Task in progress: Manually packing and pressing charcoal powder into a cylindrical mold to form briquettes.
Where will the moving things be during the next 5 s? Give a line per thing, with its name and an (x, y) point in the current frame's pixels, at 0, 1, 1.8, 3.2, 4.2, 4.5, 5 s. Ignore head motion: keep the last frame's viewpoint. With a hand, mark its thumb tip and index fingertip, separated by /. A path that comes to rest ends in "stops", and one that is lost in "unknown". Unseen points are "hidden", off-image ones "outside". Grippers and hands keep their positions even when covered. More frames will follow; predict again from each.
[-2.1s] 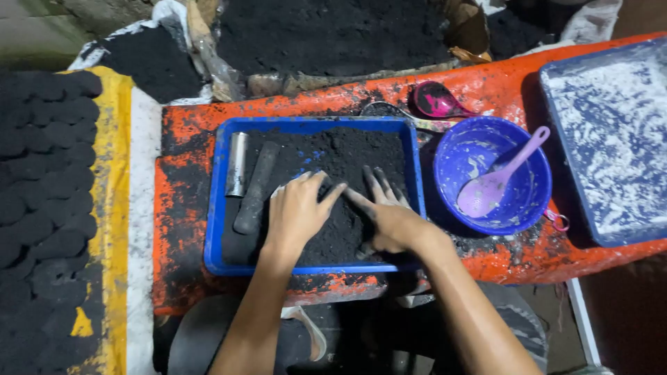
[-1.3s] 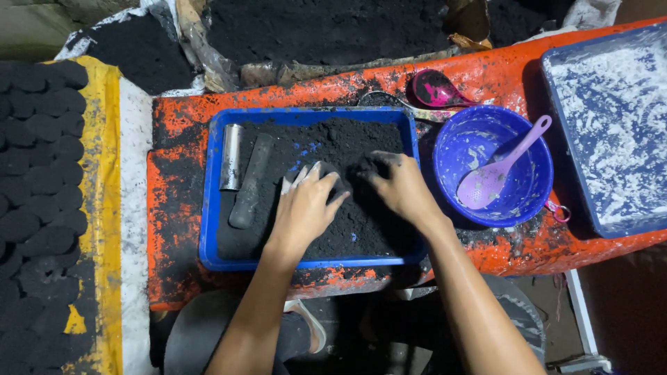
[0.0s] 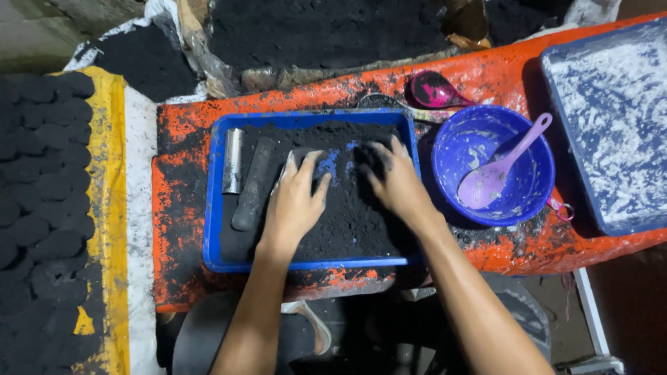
black charcoal powder: (339, 198) (326, 191) (323, 193) (327, 193) (330, 193) (329, 194) (322, 194)
left hand: (328, 180)/(323, 155) (312, 173)/(308, 151) (310, 171)/(306, 150) (322, 174)/(309, 156) (336, 238)/(340, 171) (325, 190)/(326, 170) (311, 161)/(302, 157)
right hand: (364, 171)/(368, 145) (332, 162)/(329, 140) (343, 218)/(324, 187) (361, 212)/(352, 181) (364, 164)/(368, 158) (356, 193)/(354, 153) (335, 226)/(324, 173)

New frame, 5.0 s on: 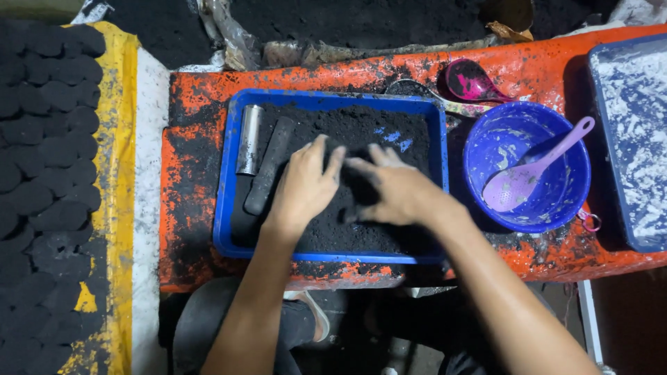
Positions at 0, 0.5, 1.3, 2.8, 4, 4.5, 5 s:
black charcoal powder: (346, 183) (350, 183) (342, 176) (358, 186) stops
left hand: (339, 147)/(327, 142) (341, 157)/(329, 154) (396, 247)/(399, 202) (357, 179)/(353, 159) (355, 179)/(353, 158) stops
right hand: (357, 219)/(349, 161) (386, 152)/(397, 151) (385, 135)/(389, 144) (423, 214)/(416, 196) (414, 248)/(412, 237) (425, 232)/(421, 228) (414, 228)/(414, 237)

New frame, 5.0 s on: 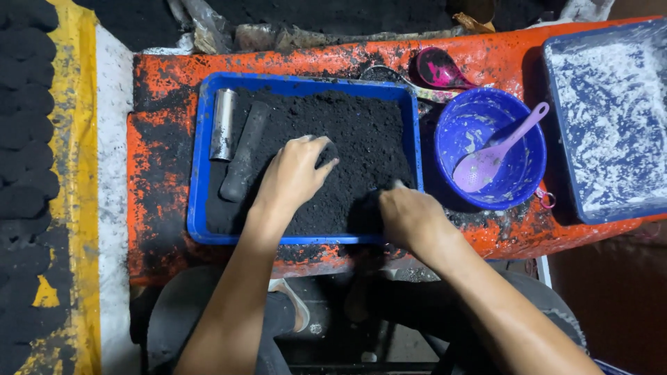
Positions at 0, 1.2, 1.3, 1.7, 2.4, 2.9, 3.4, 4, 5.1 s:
black charcoal powder: (339, 169) (348, 161) (351, 164) (354, 168) (340, 170) (339, 166) (334, 168) (328, 168) (341, 168)
left hand: (329, 163)/(327, 141) (354, 189)/(356, 168) (348, 177)/(344, 158) (346, 160)/(347, 147) (331, 151)/(329, 140) (331, 182)/(334, 162) (329, 147)/(319, 144) (314, 138)/(305, 131) (336, 169)/(339, 151)
right hand: (391, 209)/(391, 219) (404, 183)/(398, 170) (400, 180)/(390, 164) (393, 177)/(381, 165) (360, 148)/(367, 160) (362, 178)/(348, 140) (349, 154)/(349, 152) (344, 177)/(338, 140) (349, 146)/(355, 143)

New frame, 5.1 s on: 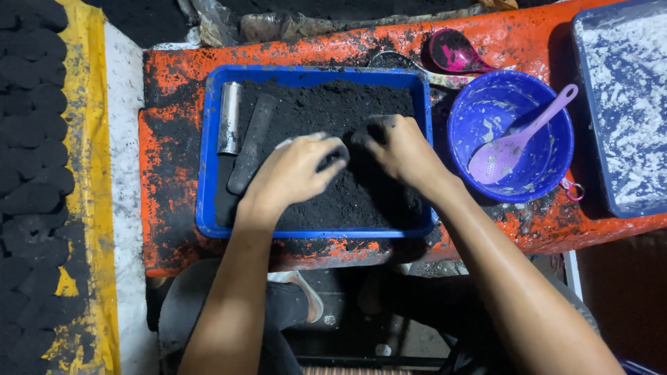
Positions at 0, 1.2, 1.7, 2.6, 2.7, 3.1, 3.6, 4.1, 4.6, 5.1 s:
left hand: (340, 163)/(343, 144) (332, 138)/(317, 141) (345, 178)/(342, 125) (332, 140)/(322, 128) (338, 132)/(322, 117) (322, 143)/(319, 124) (350, 134)/(336, 114) (326, 114)/(322, 124) (330, 138)/(320, 131) (368, 216)/(363, 144)
right hand: (355, 138)/(361, 135) (381, 156)/(387, 147) (374, 190)/(357, 142) (381, 126)/(386, 140) (371, 127)/(376, 122) (374, 131)/(373, 119) (355, 175)/(354, 127) (364, 139)/(365, 104) (363, 133)/(361, 109) (377, 128)/(390, 145)

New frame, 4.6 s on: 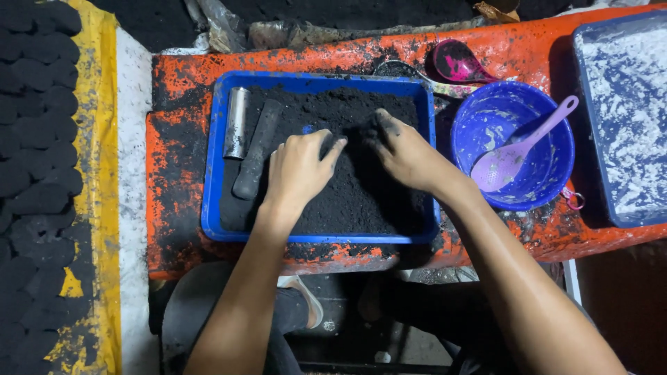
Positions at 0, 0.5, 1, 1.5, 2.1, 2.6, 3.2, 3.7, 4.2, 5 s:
left hand: (337, 144)/(327, 137) (373, 222)/(369, 150) (337, 161)/(331, 136) (330, 149)/(324, 137) (335, 143)/(309, 122) (339, 128)/(336, 118) (332, 140)/(325, 120) (380, 230)/(373, 164) (349, 194)/(359, 149) (344, 147)/(329, 131)
right hand: (370, 140)/(367, 116) (382, 135)/(395, 151) (390, 206)/(363, 157) (380, 146)/(382, 120) (352, 207)/(349, 141) (352, 171)/(350, 123) (368, 138)/(365, 134) (369, 129)/(383, 100) (377, 145)/(373, 113) (383, 162)/(395, 154)

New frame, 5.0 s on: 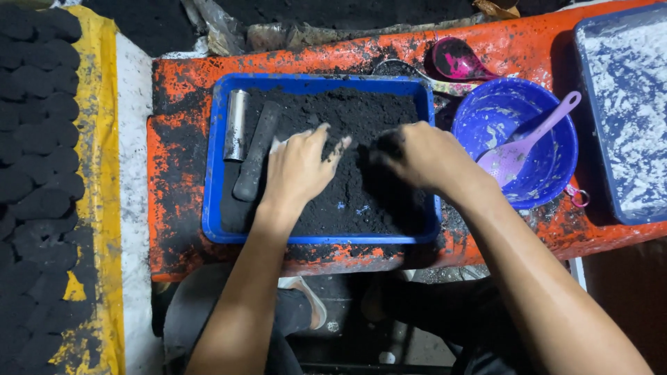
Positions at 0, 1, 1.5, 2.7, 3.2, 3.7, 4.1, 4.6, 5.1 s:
black charcoal powder: (349, 167) (337, 165) (340, 169) (342, 168) (343, 163) (346, 161) (343, 163) (345, 160) (345, 150)
left hand: (342, 146)/(326, 130) (347, 187)/(323, 131) (339, 218)/(343, 192) (327, 196)/(313, 174) (339, 179)/(340, 138) (336, 161)/(327, 164) (330, 160)/(322, 153) (329, 147)/(317, 160) (356, 141)/(339, 120)
right hand: (381, 160)/(393, 152) (342, 129)/(364, 105) (371, 184)/(389, 138) (370, 210)/(370, 211) (360, 186)/(359, 145) (370, 153)/(373, 159) (373, 154)/(379, 153) (383, 147)/(391, 157) (344, 168)/(362, 124)

